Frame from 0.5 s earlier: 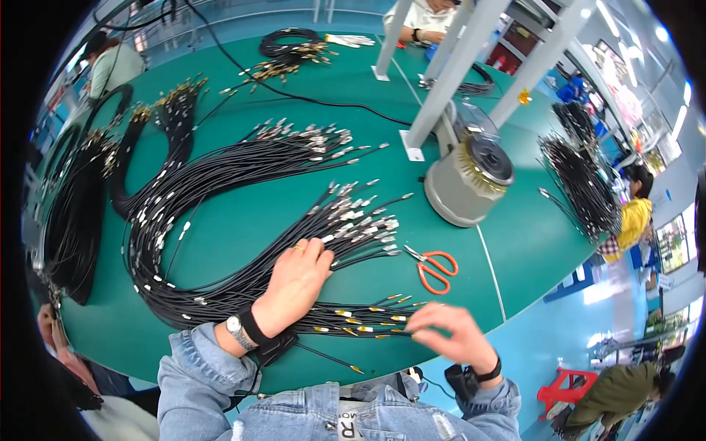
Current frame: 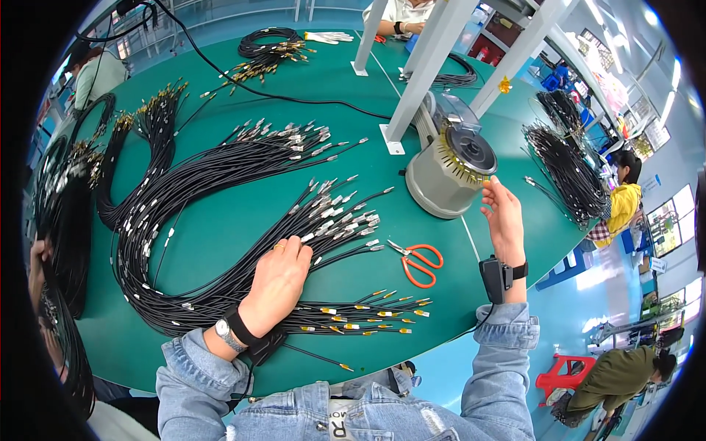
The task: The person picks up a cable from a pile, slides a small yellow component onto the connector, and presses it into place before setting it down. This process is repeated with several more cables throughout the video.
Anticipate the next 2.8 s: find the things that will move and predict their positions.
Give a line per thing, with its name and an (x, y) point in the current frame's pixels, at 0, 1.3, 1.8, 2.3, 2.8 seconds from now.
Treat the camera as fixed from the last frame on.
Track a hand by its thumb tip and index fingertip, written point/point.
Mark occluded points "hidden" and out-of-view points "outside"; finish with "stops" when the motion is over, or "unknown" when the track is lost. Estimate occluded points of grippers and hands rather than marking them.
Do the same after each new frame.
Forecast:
black cable with metal connector: hidden (294, 250) (288, 242) (300, 263) (297, 265)
small yellow tape piece: hidden (418, 286) (385, 278) (326, 230) (334, 225)
left hand: (303, 266)/(301, 261) (293, 257)/(289, 250) (294, 250)/(283, 250) (304, 269)/(294, 261) (283, 270)/(278, 261)
right hand: (493, 182)/(486, 184) (424, 286)/(421, 296) (390, 284)/(387, 290) (316, 259)/(327, 231) (319, 250)/(332, 225)

